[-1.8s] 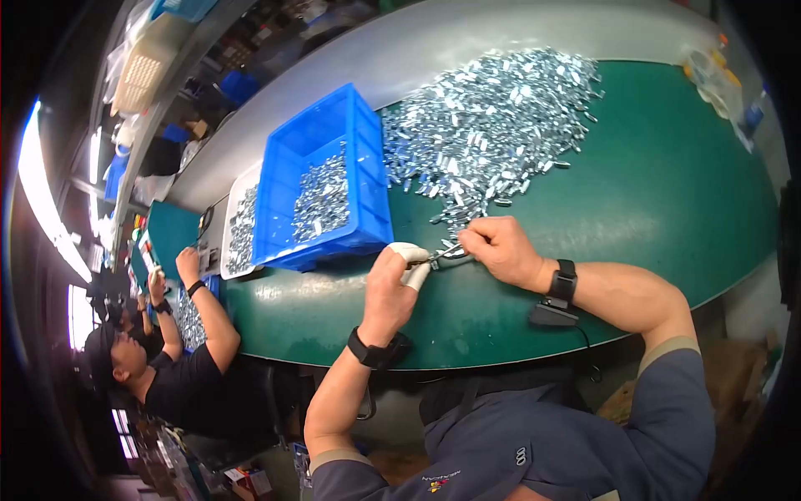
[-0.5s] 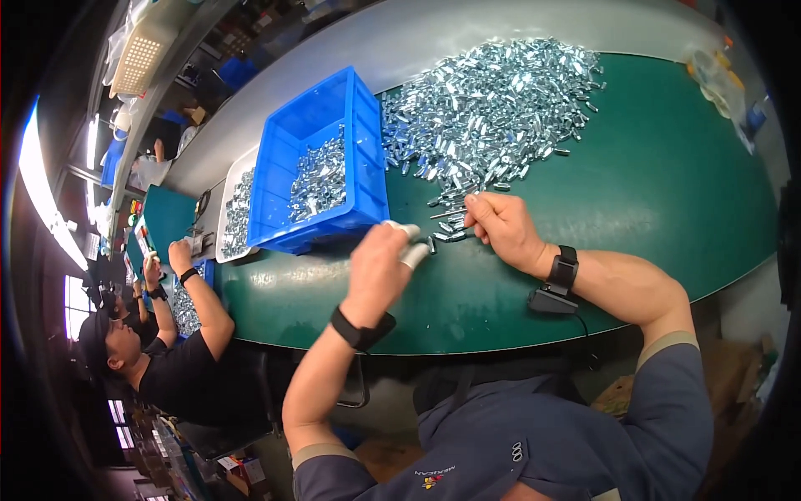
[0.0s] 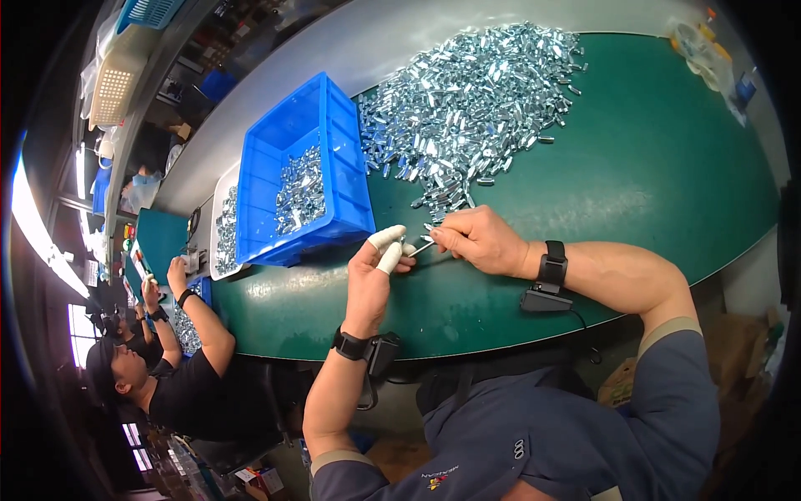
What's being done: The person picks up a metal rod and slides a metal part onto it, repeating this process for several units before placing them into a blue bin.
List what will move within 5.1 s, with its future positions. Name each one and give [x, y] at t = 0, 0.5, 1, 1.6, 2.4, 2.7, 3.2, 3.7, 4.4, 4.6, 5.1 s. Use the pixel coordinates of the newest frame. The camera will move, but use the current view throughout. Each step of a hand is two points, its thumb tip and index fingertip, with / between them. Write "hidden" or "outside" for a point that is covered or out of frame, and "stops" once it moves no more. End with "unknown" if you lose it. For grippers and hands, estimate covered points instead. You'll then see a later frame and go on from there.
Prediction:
thin metal rod: [424, 247] [421, 241] [432, 248] [413, 203] [402, 231] [424, 245] [450, 225] [432, 212] [431, 227] [432, 235] [435, 238]
small silver metal sleeve: [408, 256] [410, 246] [426, 251] hidden hidden hidden hidden hidden hidden hidden hidden
small silver metal sleeve: hidden hidden hidden hidden [390, 244] [413, 252] [391, 244] hidden hidden hidden hidden
left hand: [398, 246]/[402, 231] [397, 240]/[403, 228] [424, 257]/[419, 248] [367, 238]/[361, 220] [393, 256]/[386, 247] [412, 256]/[405, 246] [389, 253]/[384, 246] [426, 254]/[429, 235] [405, 235]/[405, 228] [414, 242]/[411, 236] [425, 242]/[421, 237]
right hand: [434, 231]/[448, 246] [434, 225]/[448, 234] [433, 235]/[448, 253] [428, 182]/[436, 215] [415, 221]/[429, 230] [431, 233]/[443, 245] [466, 218]/[469, 244] [450, 196]/[449, 224] [445, 215]/[453, 236] [441, 222]/[449, 247] [433, 224]/[450, 251]

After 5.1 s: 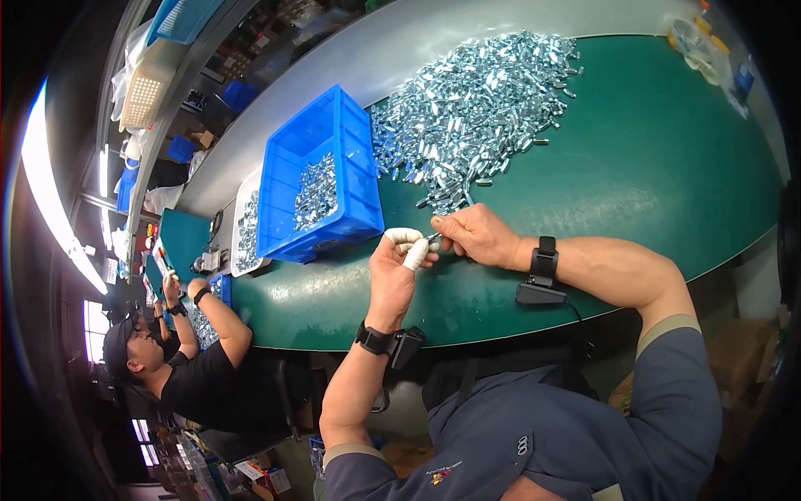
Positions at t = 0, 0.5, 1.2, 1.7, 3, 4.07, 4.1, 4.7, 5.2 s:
thin metal rod: [434, 238] [406, 200] [400, 218] [412, 231] [411, 203] [402, 228] [402, 227] [405, 201] [409, 190]
small silver metal sleeve: [428, 242] [276, 220] hidden hidden hidden hidden hidden hidden hidden
small silver metal sleeve: hidden hidden [384, 224] [404, 238] hidden hidden hidden hidden hidden
small silver metal sleeve: hidden hidden hidden hidden [419, 238] [389, 235] [389, 235] [346, 226] hidden
left hand: [424, 242]/[420, 237] [283, 222]/[267, 216] [385, 230]/[379, 221] [402, 244]/[397, 235] [418, 248]/[413, 234] [379, 241]/[376, 232] [381, 241]/[377, 232] [347, 233]/[335, 227] [403, 224]/[399, 210]
right hand: [432, 224]/[449, 251] [422, 181]/[429, 214] [413, 203]/[424, 224] [412, 215]/[431, 241] [425, 184]/[433, 206] [415, 214]/[426, 227] [415, 215]/[426, 227] [419, 185]/[426, 213] [425, 172]/[430, 199]

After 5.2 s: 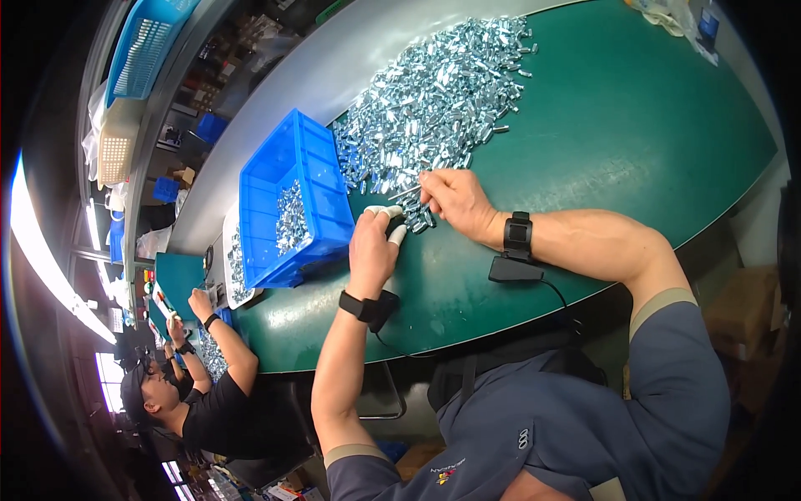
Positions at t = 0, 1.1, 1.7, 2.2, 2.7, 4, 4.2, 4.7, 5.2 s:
thin metal rod: [405, 192] [403, 196] [401, 198] [400, 217] [403, 221] [409, 192] [397, 207] [400, 219] [403, 201]
small silver metal sleeve: [400, 220] [322, 225] hidden hidden hidden hidden hidden hidden hidden
small silver metal sleeve: hidden hidden [413, 229] [386, 227] [392, 230] hidden hidden hidden hidden
small silver metal sleeve: hidden hidden hidden hidden hidden [413, 237] [395, 232] [387, 228] [358, 232]
left hand: [399, 226]/[396, 211] [324, 235]/[318, 222] [413, 240]/[409, 227] [386, 235]/[379, 227] [392, 239]/[383, 230] [410, 245]/[412, 226] [392, 242]/[388, 231] [374, 231]/[373, 223] [357, 242]/[348, 232]
right hand: [421, 173]/[426, 201] [415, 183]/[422, 211] [417, 181]/[423, 208] [411, 200]/[424, 219] [412, 204]/[427, 221] [424, 173]/[427, 203] [411, 186]/[419, 213] [410, 196]/[417, 220] [418, 194]/[422, 214]

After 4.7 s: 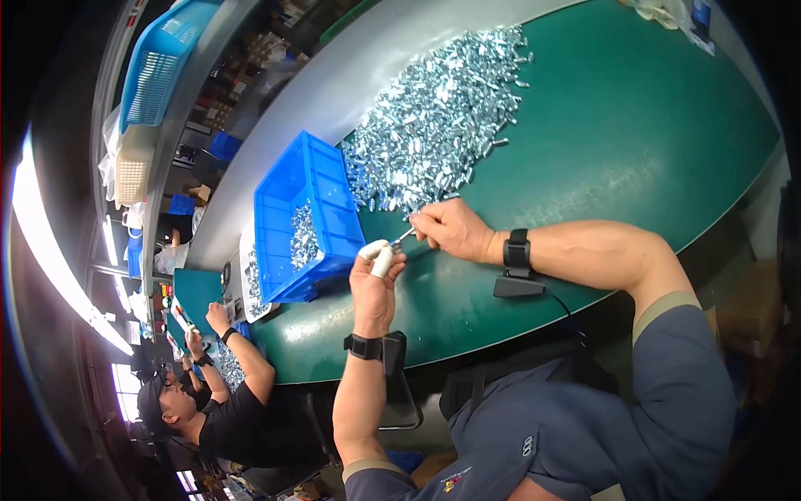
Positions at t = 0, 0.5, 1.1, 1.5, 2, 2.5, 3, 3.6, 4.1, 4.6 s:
thin metal rod: [405, 235] [408, 218] [414, 202] [410, 228] [421, 246] [439, 253] [457, 241] [447, 238] [476, 233] [452, 215]
small silver metal sleeve: [394, 244] [366, 250] hidden hidden hidden hidden hidden hidden hidden hidden
small silver metal sleeve: hidden hidden [418, 245] [408, 253] [417, 251] [435, 257] [437, 250] [435, 245] [425, 255] hidden
left hand: [382, 248]/[381, 240] [365, 259]/[356, 250] [422, 256]/[416, 237] [405, 259]/[398, 249] [415, 258]/[410, 250] [431, 265]/[429, 256] [434, 255]/[432, 250] [434, 251]/[432, 246] [422, 261]/[417, 253] [416, 247]/[408, 227]
right hand: [413, 214]/[422, 236] [421, 211]/[427, 230] [433, 187]/[435, 210] [422, 212]/[431, 231] [425, 233]/[441, 248] [437, 254]/[447, 259] [459, 237]/[468, 240] [449, 232]/[458, 237] [487, 216]/[500, 231] [465, 199]/[476, 220]

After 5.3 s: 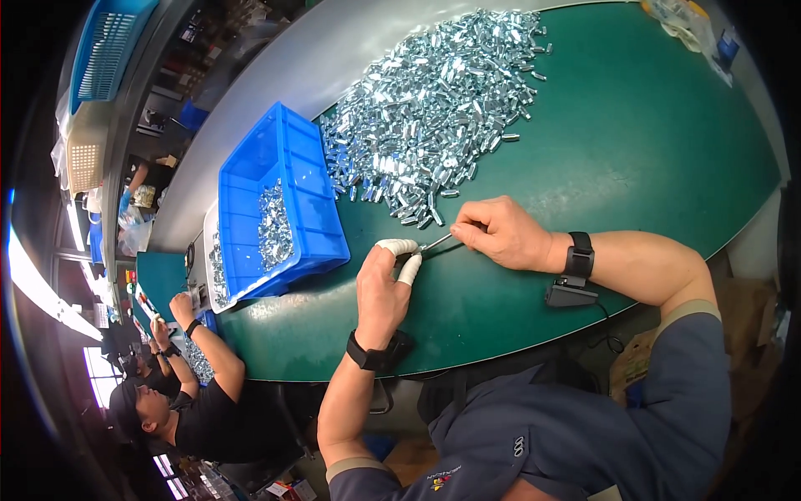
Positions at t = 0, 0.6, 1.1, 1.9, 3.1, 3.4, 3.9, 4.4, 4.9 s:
thin metal rod: [439, 240] [450, 247] [447, 207] [443, 209] [445, 234] [444, 211] [436, 228] [442, 240] [447, 247]
small silver metal sleeve: [422, 249] [439, 254] [275, 248] hidden hidden hidden hidden hidden hidden
small silver metal sleeve: hidden hidden hidden [412, 233] [437, 237] [343, 239] hidden hidden hidden
small silver metal sleeve: hidden hidden hidden hidden hidden [404, 242] [408, 247] [434, 251] [446, 253]
left hand: [418, 257]/[413, 247] [437, 263]/[431, 254] [283, 257]/[272, 246] [407, 244]/[413, 224] [433, 247]/[429, 220] [343, 250]/[332, 226] [402, 254]/[395, 242] [422, 256]/[418, 245] [439, 260]/[435, 251]
right hand: [456, 227]/[468, 234] [457, 233]/[475, 249] [468, 195]/[475, 220] [461, 198]/[466, 209] [451, 225]/[471, 245] [464, 191]/[471, 223] [454, 218]/[460, 228] [453, 224]/[460, 236] [449, 243]/[469, 256]

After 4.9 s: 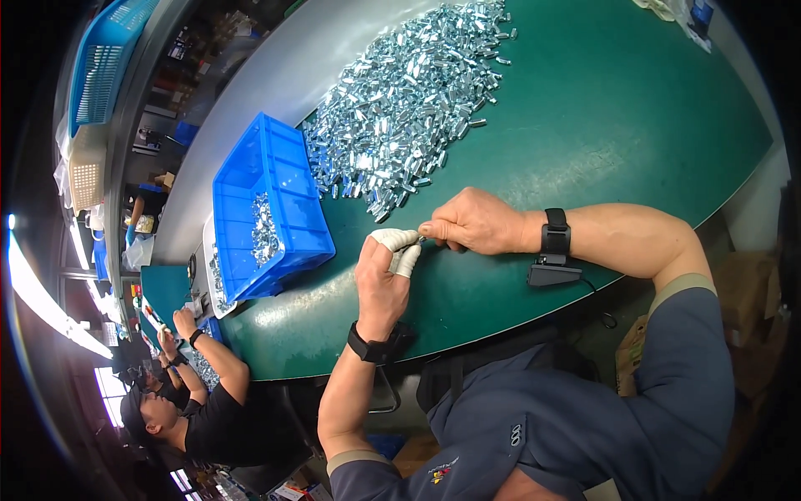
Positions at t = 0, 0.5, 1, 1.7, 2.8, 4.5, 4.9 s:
thin metal rod: [422, 234] [421, 203] [417, 208] [417, 225] [421, 235] [419, 237] [415, 213]
small silver metal sleeve: [417, 238] [260, 242] hidden hidden hidden hidden hidden
small silver metal sleeve: hidden hidden [386, 231] [404, 233] [415, 241] [412, 239] [362, 239]
left hand: [417, 248]/[411, 239] [263, 243]/[252, 230] [387, 245]/[381, 234] [402, 242]/[395, 234] [413, 249]/[404, 237] [411, 244]/[403, 234] [357, 247]/[349, 239]
right hand: [423, 229]/[446, 242] [434, 179]/[448, 212] [430, 184]/[444, 215] [425, 207]/[442, 228] [421, 221]/[439, 239] [422, 217]/[441, 239] [425, 200]/[442, 228]

